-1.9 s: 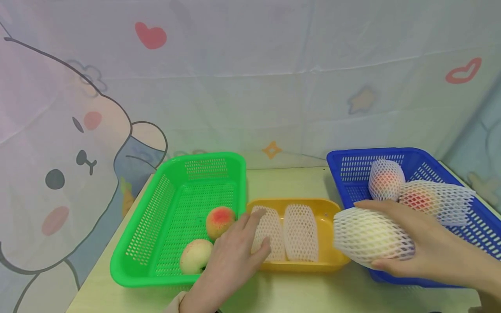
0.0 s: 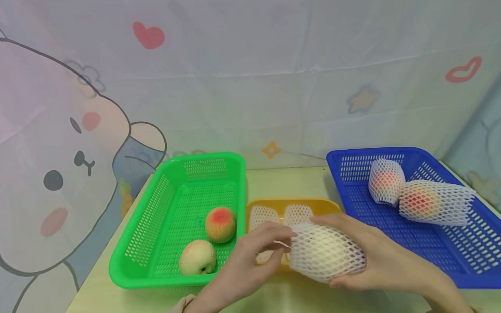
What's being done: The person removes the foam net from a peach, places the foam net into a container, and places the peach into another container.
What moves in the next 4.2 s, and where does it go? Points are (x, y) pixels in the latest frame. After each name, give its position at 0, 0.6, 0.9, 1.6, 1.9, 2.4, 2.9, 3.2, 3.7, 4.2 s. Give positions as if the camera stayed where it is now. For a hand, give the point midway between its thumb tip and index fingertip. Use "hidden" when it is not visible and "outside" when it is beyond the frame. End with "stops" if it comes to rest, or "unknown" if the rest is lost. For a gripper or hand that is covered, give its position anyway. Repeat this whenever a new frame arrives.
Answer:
pale yellow peach: (327, 252) (320, 255) (312, 255) (303, 253) (301, 253) (297, 247) (295, 244) (294, 242) stops
white foam net: (327, 252) (324, 255) (318, 255) (312, 255) (311, 255) (309, 247) (307, 244) (310, 240) (317, 236) (331, 230)
left hand: (287, 240) (297, 252) (296, 252) (296, 252) (294, 254) (290, 247) (288, 244) (288, 244) (285, 239) (288, 236)
right hand: (315, 245) (312, 247) (309, 246) (307, 243) (307, 244) (315, 237) (326, 234) (330, 228) (341, 222) (355, 216)

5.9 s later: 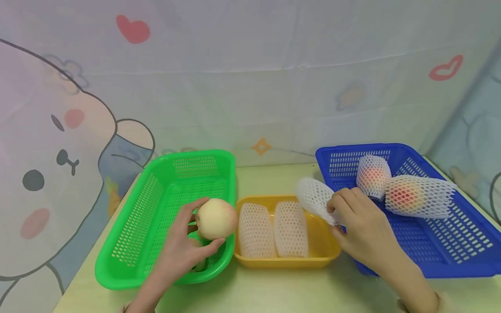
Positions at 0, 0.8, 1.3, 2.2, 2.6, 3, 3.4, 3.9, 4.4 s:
pale yellow peach: (217, 219) (169, 220) (162, 228) (164, 241) (164, 240) (152, 262) stops
white foam net: (319, 201) (316, 203) (313, 212) (313, 220) stops
left hand: (217, 216) (173, 214) (166, 221) (168, 234) (168, 230) (169, 230) (169, 228) (169, 224) (177, 222)
right hand: (327, 212) (307, 210) (304, 214) (288, 226) (286, 232) (285, 231) (287, 231) stops

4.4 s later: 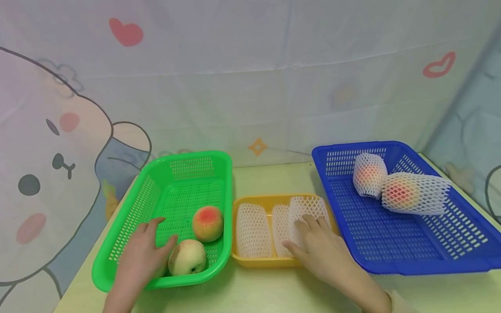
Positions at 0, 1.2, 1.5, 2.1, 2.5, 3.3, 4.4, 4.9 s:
left hand: (174, 224) (202, 222) (211, 222) (222, 225) (227, 226) (238, 228) stops
right hand: (287, 228) (290, 224) (298, 223) (311, 223) (320, 228) (343, 230) (384, 223) (390, 201)

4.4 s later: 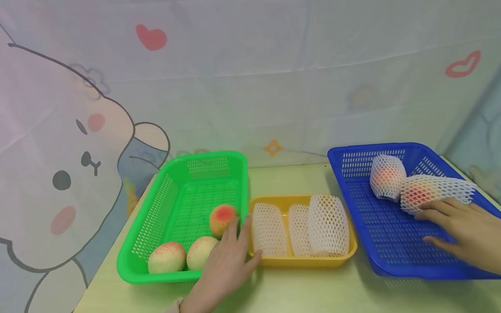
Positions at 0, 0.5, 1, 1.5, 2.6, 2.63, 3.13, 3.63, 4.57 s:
red and yellow peach: (420, 194) (420, 194) (420, 194) (421, 195) (420, 196) (420, 196) (420, 196) (419, 200) (423, 215)
white foam net: (436, 192) (436, 192) (436, 192) (430, 198) (427, 199) (427, 199) (428, 199) (428, 203) (435, 218)
right hand: (403, 226) (410, 204) (411, 194) (406, 191) (406, 195) (406, 195) (405, 195) (406, 197) (410, 206)

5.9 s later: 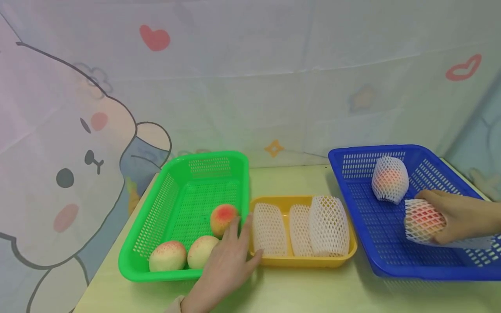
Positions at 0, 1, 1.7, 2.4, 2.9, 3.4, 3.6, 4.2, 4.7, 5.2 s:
red and yellow peach: (425, 222) (417, 227) (412, 228) (404, 226) (394, 224) (392, 222) (389, 222) (373, 226) (356, 231) (342, 229)
white foam net: (434, 225) (426, 229) (419, 230) (410, 227) (399, 225) (396, 222) (392, 222) (376, 226) (360, 231) (346, 229)
left hand: (254, 226) (254, 225) (253, 226) (257, 224) (260, 223) (266, 223) (267, 222) (274, 222) (281, 222) (292, 221)
right hand: (408, 216) (402, 223) (398, 225) (391, 222) (380, 219) (378, 217) (374, 217) (358, 220) (344, 225) (332, 223)

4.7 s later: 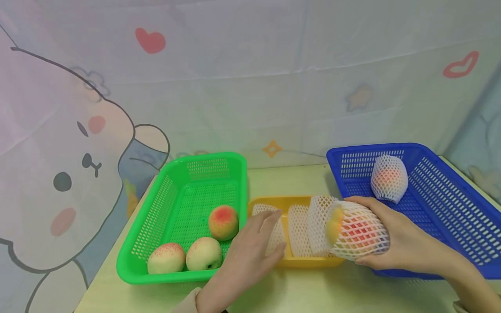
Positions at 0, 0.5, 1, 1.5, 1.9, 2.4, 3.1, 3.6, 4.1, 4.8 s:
red and yellow peach: (355, 230) (340, 229) (325, 231) (320, 235) (313, 241) (308, 242) (298, 232) (292, 227) (290, 225) (281, 218)
white foam net: (359, 230) (344, 229) (328, 231) (327, 235) (323, 241) (319, 242) (315, 233) (309, 226) (308, 224) (312, 217)
left hand: (279, 222) (290, 221) (294, 221) (298, 229) (300, 238) (298, 239) (289, 233) (284, 228) (283, 225) (275, 216)
right hand: (342, 225) (330, 223) (317, 225) (314, 228) (310, 233) (307, 232) (313, 219) (321, 218) (326, 217) (330, 218)

